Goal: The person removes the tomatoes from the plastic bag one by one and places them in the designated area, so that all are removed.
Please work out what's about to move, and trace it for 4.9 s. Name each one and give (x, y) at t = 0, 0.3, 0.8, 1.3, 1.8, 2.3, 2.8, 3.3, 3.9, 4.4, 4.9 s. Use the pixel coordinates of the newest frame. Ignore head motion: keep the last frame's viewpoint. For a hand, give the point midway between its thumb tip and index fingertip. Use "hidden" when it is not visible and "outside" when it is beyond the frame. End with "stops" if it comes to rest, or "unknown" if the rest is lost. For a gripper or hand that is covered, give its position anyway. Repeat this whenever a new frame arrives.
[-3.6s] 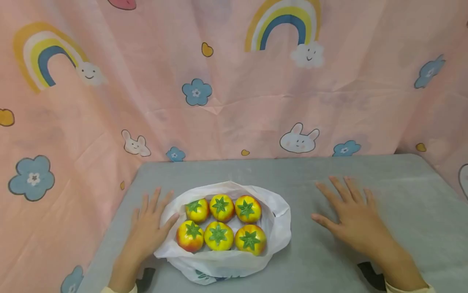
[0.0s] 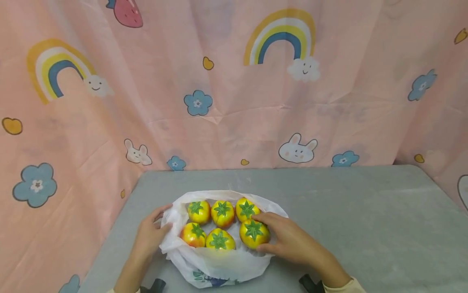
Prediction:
yellow-red tomato: (254, 234) (253, 230) (266, 218) (289, 203) (299, 203) (299, 205) (302, 203) stops
right hand: (259, 233) (258, 230) (273, 218) (295, 202) (305, 201) (306, 203) (309, 199) (259, 198) (246, 194) (250, 206) (250, 213)

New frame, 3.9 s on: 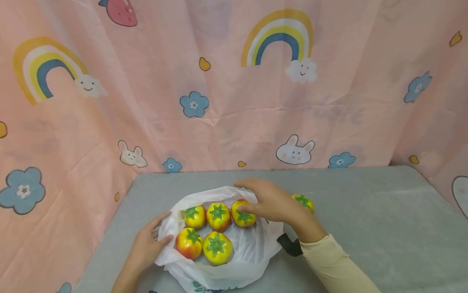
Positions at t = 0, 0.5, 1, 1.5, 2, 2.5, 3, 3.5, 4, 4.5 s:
yellow-red tomato: (244, 213) (244, 214) (244, 216) (244, 216) (243, 215) (252, 217) (259, 217) (273, 214) (285, 210) (299, 212)
right hand: (244, 197) (248, 209) (248, 216) (250, 217) (250, 216) (259, 217) (268, 217) (281, 214) (293, 211) (305, 213)

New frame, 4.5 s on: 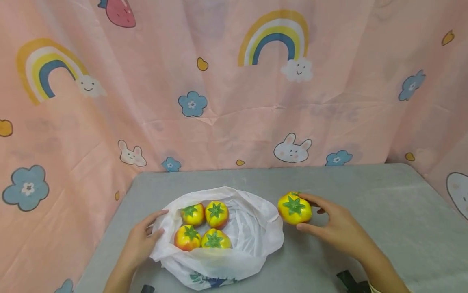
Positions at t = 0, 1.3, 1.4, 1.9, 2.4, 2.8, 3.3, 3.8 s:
yellow-red tomato: (295, 208) (324, 201) (326, 200) (328, 200) (326, 203) stops
right hand: (302, 209) (332, 201) (334, 200) (335, 199) (331, 203) stops

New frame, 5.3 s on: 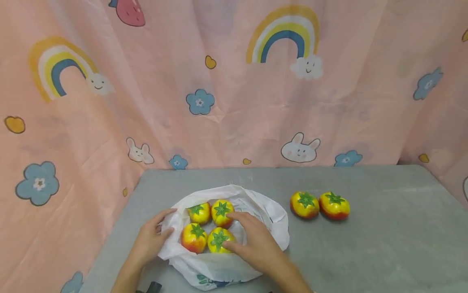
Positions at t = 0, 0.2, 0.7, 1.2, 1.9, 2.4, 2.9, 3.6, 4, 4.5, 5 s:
yellow-red tomato: (221, 241) (221, 241) (222, 243) (222, 243) (228, 240) (243, 237) (259, 234) (275, 231) (290, 230) (313, 223) (331, 213)
right hand: (232, 229) (227, 236) (227, 244) (228, 244) (234, 241) (248, 238) (264, 235) (280, 232) (295, 231) (319, 221) (338, 211)

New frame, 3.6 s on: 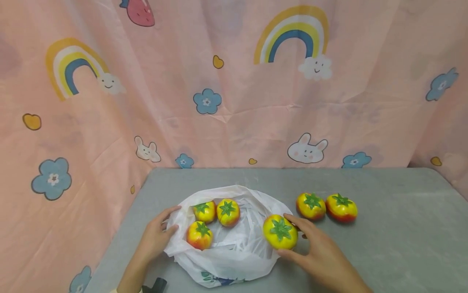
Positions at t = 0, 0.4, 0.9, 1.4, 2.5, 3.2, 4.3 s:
yellow-red tomato: (280, 232) (296, 231) (319, 225) (338, 215) (364, 203) (376, 205) (371, 209)
right hand: (286, 232) (301, 232) (325, 223) (345, 213) (373, 201) (387, 203) (380, 208)

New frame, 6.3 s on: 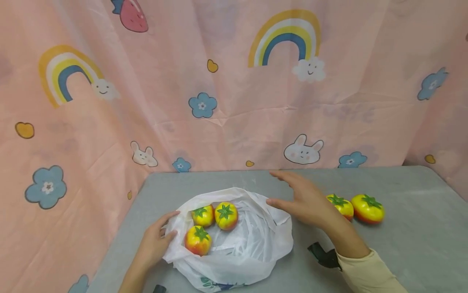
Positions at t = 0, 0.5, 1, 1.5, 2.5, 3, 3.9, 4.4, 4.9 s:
yellow-red tomato: (226, 216) (226, 216) (225, 215) (226, 219) (235, 228) (233, 227) (244, 236) (253, 244) (260, 251)
right hand: (275, 186) (239, 196) (229, 211) (228, 219) (239, 228) (240, 227) (249, 234) (257, 243) (265, 250)

